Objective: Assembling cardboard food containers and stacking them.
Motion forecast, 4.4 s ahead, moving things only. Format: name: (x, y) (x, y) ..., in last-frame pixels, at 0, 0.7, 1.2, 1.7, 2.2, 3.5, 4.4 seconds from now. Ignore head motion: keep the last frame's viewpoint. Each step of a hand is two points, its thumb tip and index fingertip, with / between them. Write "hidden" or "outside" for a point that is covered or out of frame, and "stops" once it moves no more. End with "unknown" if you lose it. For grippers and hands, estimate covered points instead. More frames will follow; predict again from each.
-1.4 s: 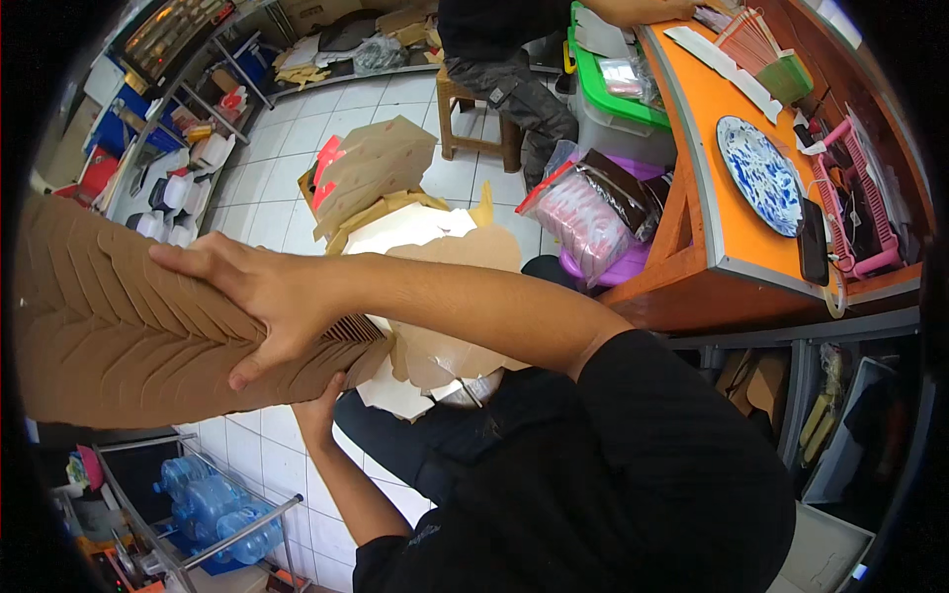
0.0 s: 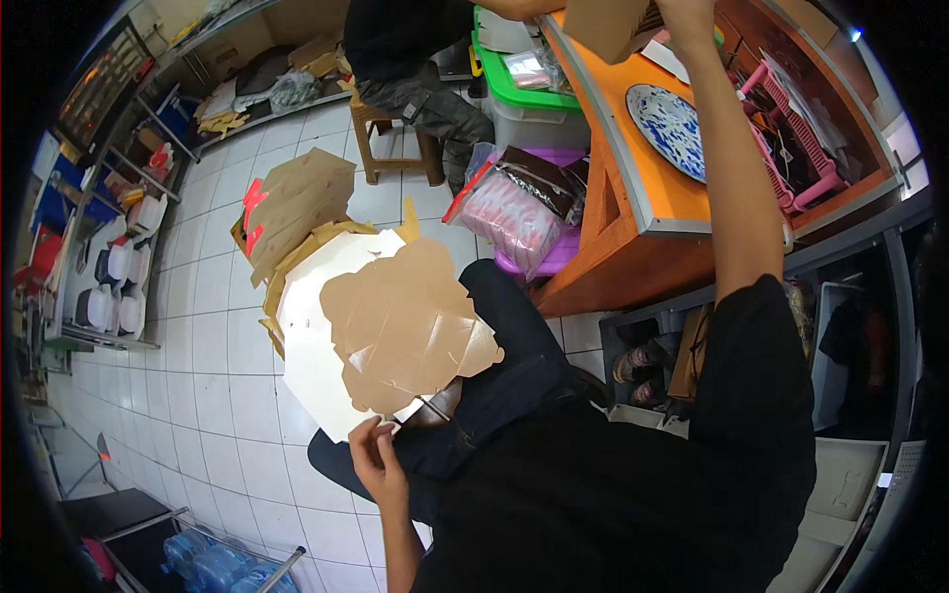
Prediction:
stack of brown cardboard food containers: (608, 25) (615, 70) (622, 58) stops
left hand: (387, 434)/(379, 417) (342, 416)/(331, 397) (336, 446)/(318, 430) (420, 505)/(397, 482) (529, 401)/(525, 385) (521, 387)/(513, 383) (517, 378)/(505, 380)
right hand: outside (620, 9)/(691, 5) (668, 137)/(703, 111) (540, 399)/(525, 364) (591, 414)/(572, 395) (555, 399)/(549, 383) (547, 419)/(534, 409)

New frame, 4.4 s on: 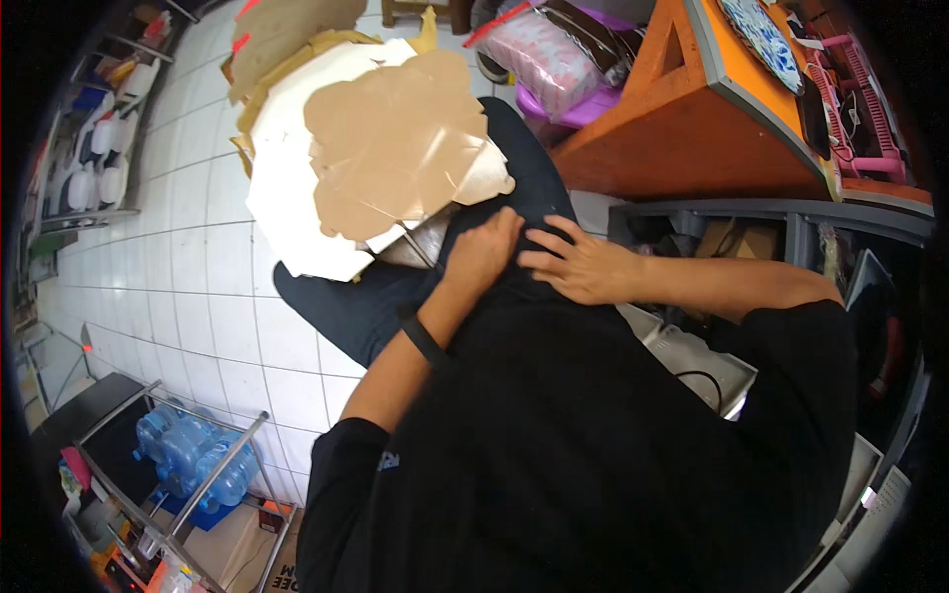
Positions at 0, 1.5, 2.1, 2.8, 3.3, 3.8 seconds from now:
small black plastic case: hidden hidden (453, 235) (394, 147) (406, 159) (381, 198)
left hand: (518, 227)/(503, 227) (547, 267)/(555, 224) (393, 214)/(421, 190) (358, 170)/(352, 140) (438, 194)/(385, 104) (418, 215)/(370, 147)
right hand: (545, 281)/(532, 266) (601, 299)/(595, 289) (514, 222)/(495, 202) (432, 177)/(417, 98) outside unknown

